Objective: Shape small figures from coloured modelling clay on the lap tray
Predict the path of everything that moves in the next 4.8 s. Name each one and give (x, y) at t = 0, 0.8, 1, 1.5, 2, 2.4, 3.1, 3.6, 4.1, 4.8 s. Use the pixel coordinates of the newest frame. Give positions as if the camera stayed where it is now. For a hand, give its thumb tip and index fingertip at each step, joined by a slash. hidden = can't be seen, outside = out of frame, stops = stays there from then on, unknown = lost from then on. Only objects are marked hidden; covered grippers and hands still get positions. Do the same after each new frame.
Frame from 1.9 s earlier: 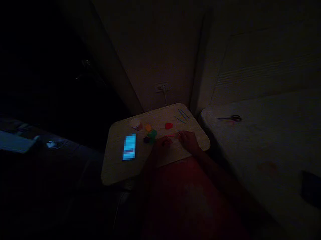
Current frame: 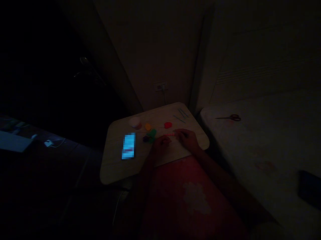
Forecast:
right hand: (178, 132)/(175, 131) (177, 134)/(178, 138) (178, 133)/(175, 134) (176, 134)/(176, 136) (180, 130)/(182, 139) (178, 132)/(175, 133) (177, 133)/(177, 135) (178, 133)/(178, 136) (178, 132)/(176, 132) (177, 134)/(177, 135)

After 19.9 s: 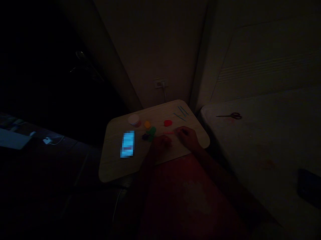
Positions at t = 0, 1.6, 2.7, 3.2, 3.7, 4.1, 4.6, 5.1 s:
left hand: (169, 138)/(171, 143) (171, 141)/(170, 142) (173, 143)/(172, 145) (176, 147)/(170, 150) (175, 144)/(167, 146) (173, 142)/(169, 143) (170, 138)/(171, 140) (172, 140)/(170, 142)

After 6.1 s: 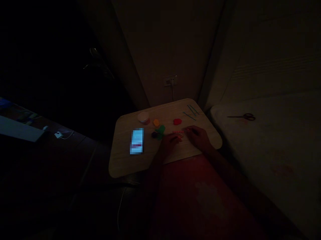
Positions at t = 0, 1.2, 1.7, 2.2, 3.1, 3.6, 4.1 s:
left hand: (180, 138)/(182, 139) (176, 134)/(176, 141) (183, 132)/(183, 127) (182, 131)/(181, 131) stops
right hand: (187, 130)/(185, 130) (191, 128)/(191, 136) (189, 129)/(186, 129) stops

